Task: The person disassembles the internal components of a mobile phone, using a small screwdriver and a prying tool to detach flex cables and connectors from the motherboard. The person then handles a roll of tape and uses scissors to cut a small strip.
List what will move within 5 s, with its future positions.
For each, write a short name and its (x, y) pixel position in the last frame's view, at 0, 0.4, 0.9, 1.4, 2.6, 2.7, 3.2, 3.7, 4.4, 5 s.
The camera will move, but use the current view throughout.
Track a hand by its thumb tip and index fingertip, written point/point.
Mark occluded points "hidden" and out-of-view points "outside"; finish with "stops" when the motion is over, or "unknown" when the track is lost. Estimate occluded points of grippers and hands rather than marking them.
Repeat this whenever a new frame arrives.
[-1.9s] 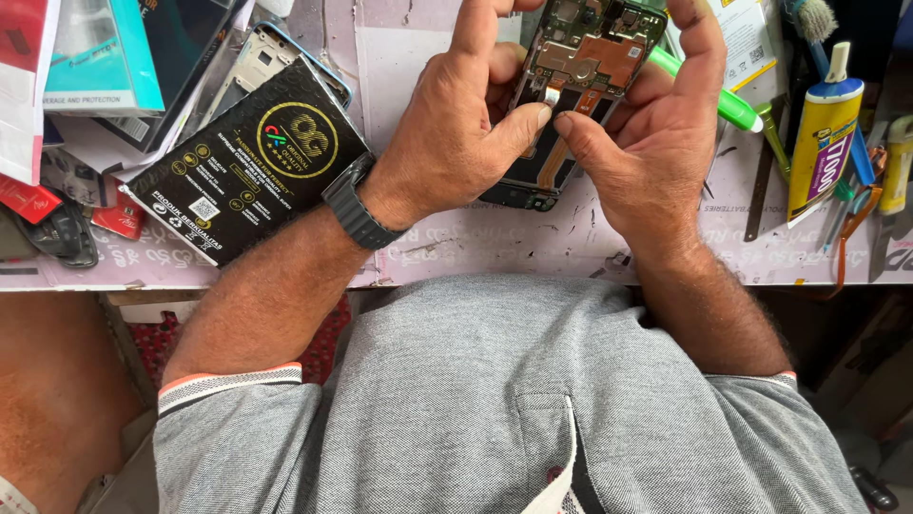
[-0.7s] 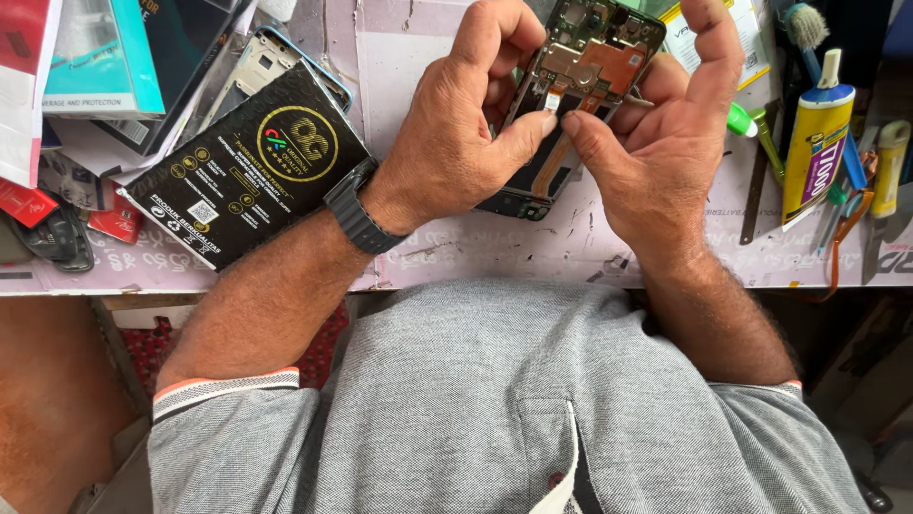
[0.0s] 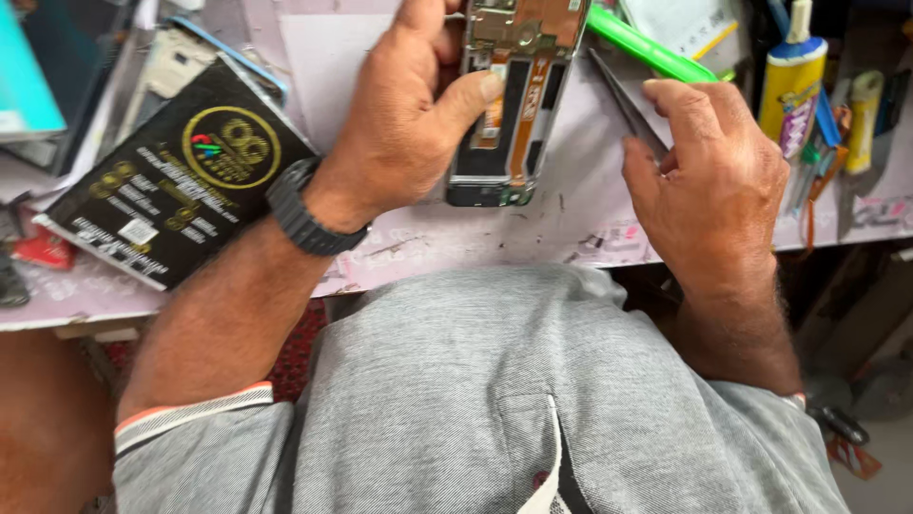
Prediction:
opened smartphone with exposed motherboard: (515, 83) (520, 81) (519, 72) (523, 61) (520, 67) (520, 66) (525, 74) (535, 78) stops
left hand: (494, 77)/(487, 3) (501, 104)/outside (505, 100)/outside (500, 75)/(493, 9) (489, 58)/(490, 34) (490, 64)/(490, 36) (496, 73)/(491, 60) (501, 74)/(502, 67) (502, 75)/(498, 54) (508, 89)/(498, 80)
right hand: (632, 141)/(655, 91) (588, 145)/(629, 73) (531, 104)/outside (517, 86)/outside (517, 78)/(548, 14) (515, 74)/(547, 15) (522, 74)/(553, 19) (525, 82)/(554, 32) (507, 89)/(530, 19) (509, 93)/(532, 35)

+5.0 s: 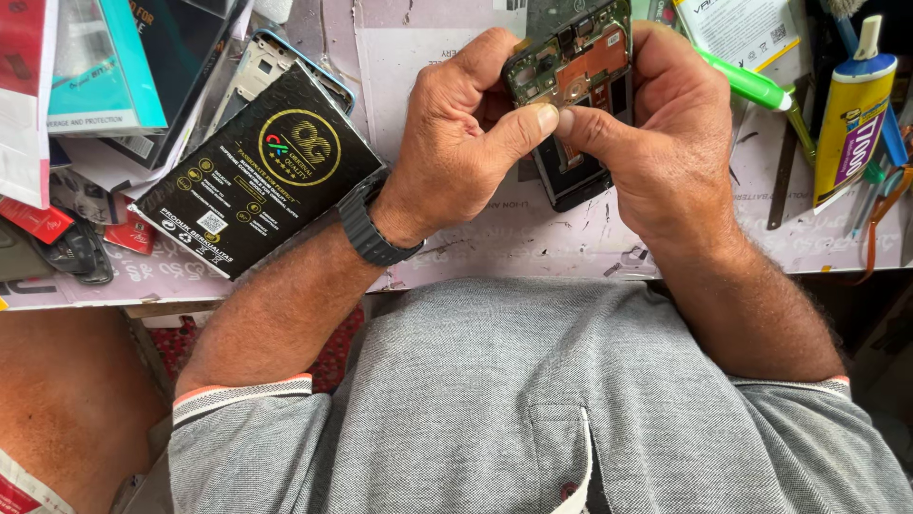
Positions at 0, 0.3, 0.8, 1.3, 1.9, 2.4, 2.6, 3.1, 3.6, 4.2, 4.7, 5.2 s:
opened smartphone with exposed motherboard: (578, 106) (579, 102) (575, 106) (570, 104) (558, 92) (561, 89) (556, 89) (559, 91) (567, 89) (565, 91) (564, 86) (554, 84)
left hand: (552, 113)/(541, 104) (555, 112)/(536, 112) (546, 98)/(531, 95) (543, 103)/(523, 103) (535, 86)/(532, 53) (552, 125)/(537, 19) (555, 122)/outside (548, 105)/outside (558, 105)/(536, 35) (548, 99)/(538, 18) (545, 90)/(537, 48) (538, 86)/(532, 49)
right hand: (553, 118)/(579, 59) (555, 118)/(581, 69) (564, 120)/(581, 56) (546, 108)/(571, 59) (548, 157)/(577, 30) (536, 137)/(572, 37) (534, 132)/(569, 36) (534, 136)/(569, 41) (537, 141)/(568, 60) (534, 148)/(566, 72) (537, 141)/(567, 53) (536, 135)/(560, 59)

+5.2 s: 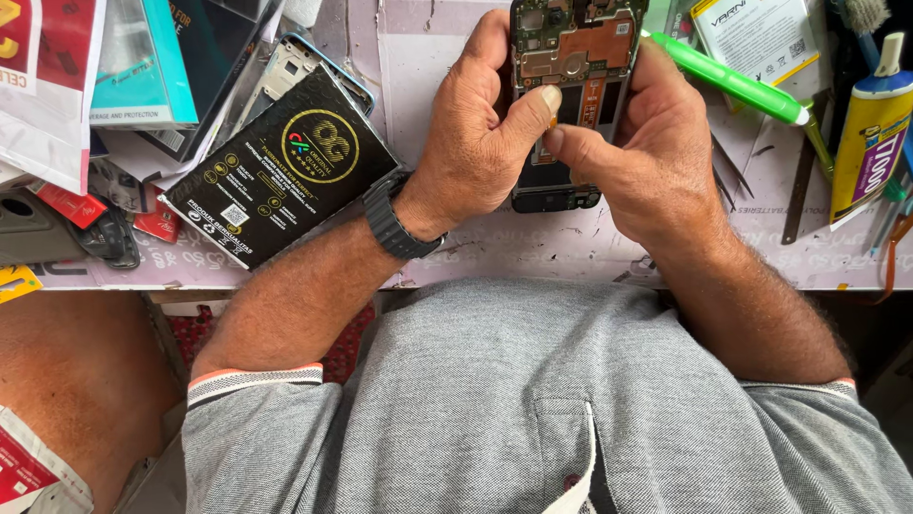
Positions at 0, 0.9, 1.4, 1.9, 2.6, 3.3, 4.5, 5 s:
opened smartphone with exposed motherboard: (568, 91) (566, 97) (564, 102) (561, 105) (565, 106) (563, 104) (571, 139) (566, 140)
left hand: (553, 93)/(548, 57) (552, 101)/(548, 46) (553, 100)/(549, 60) (551, 102)/(545, 71) (552, 107)/(550, 64) (557, 102)/(550, 44) (561, 124)/(569, 87) (557, 123)/(575, 82)
right hand: (549, 139)/(575, 67) (544, 137)/(575, 69) (542, 152)/(576, 68) (537, 159)/(570, 69) (550, 148)/(574, 60) (553, 131)/(573, 60) (621, 126)/(607, 67) (598, 134)/(592, 85)

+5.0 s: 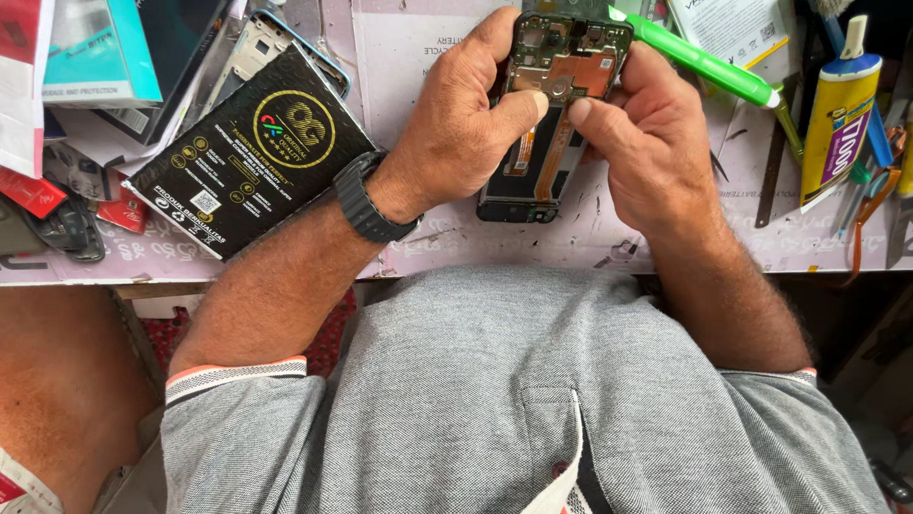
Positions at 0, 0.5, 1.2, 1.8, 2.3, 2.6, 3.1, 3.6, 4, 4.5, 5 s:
opened smartphone with exposed motherboard: (549, 111) (541, 113) (548, 129) (535, 109) (527, 131) (521, 147) stops
left hand: (540, 94)/(557, 52) (537, 98)/(549, 83) (542, 99)/(553, 87) (512, 75)/(503, 76) unknown
right hand: (580, 105)/(573, 57) (585, 103)/(581, 75) (611, 126)/(632, 90) (573, 162)/(593, 157) (567, 150)/(572, 148) (556, 168)/(561, 160) (559, 165)/(561, 161) (562, 168)/(563, 163) (546, 192)/(524, 176) (533, 191)/(505, 170) (528, 193)/(503, 172)

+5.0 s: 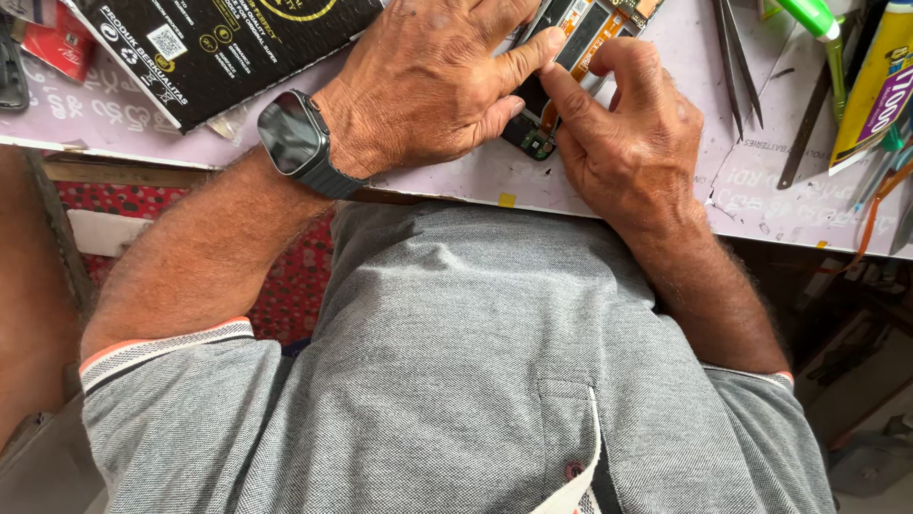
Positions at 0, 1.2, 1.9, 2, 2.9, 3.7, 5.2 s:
opened smartphone with exposed motherboard: (578, 46) (578, 46) (578, 46) (578, 46) (578, 46) (560, 71) (562, 67)
left hand: (509, 111)/(541, 37) (534, 68)/(544, 54) (506, 56)/(543, 48) (511, 55)/(543, 50) (526, 68)/(538, 51) (526, 62)/(533, 53) (522, 87)/(528, 83)
right hand: (568, 107)/(555, 70) (556, 113)/(542, 69) (566, 112)/(542, 80) (566, 111)/(537, 81) (564, 114)/(537, 92) (595, 72)/(557, 61) (608, 67)/(571, 53)

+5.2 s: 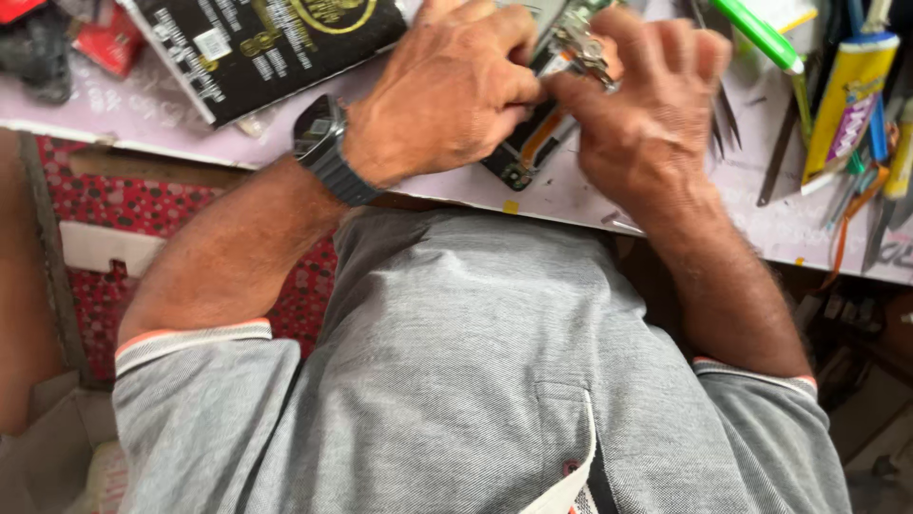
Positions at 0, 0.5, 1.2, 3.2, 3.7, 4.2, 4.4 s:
opened smartphone with exposed motherboard: (556, 94) (555, 113) (526, 123) (647, 102) stops
roll of tape: hidden hidden hidden (711, 133) (665, 117) stops
left hand: (520, 111)/(526, 108) (543, 96)/(533, 103) (562, 74)/(560, 48) (635, 51)/(602, 66) (617, 44)/(611, 44) (650, 104)/(639, 77) (640, 78)/(632, 66)
right hand: (598, 96)/(564, 83) (575, 86)/(574, 83) (552, 107)/(579, 102) (668, 179)/(702, 157) unknown

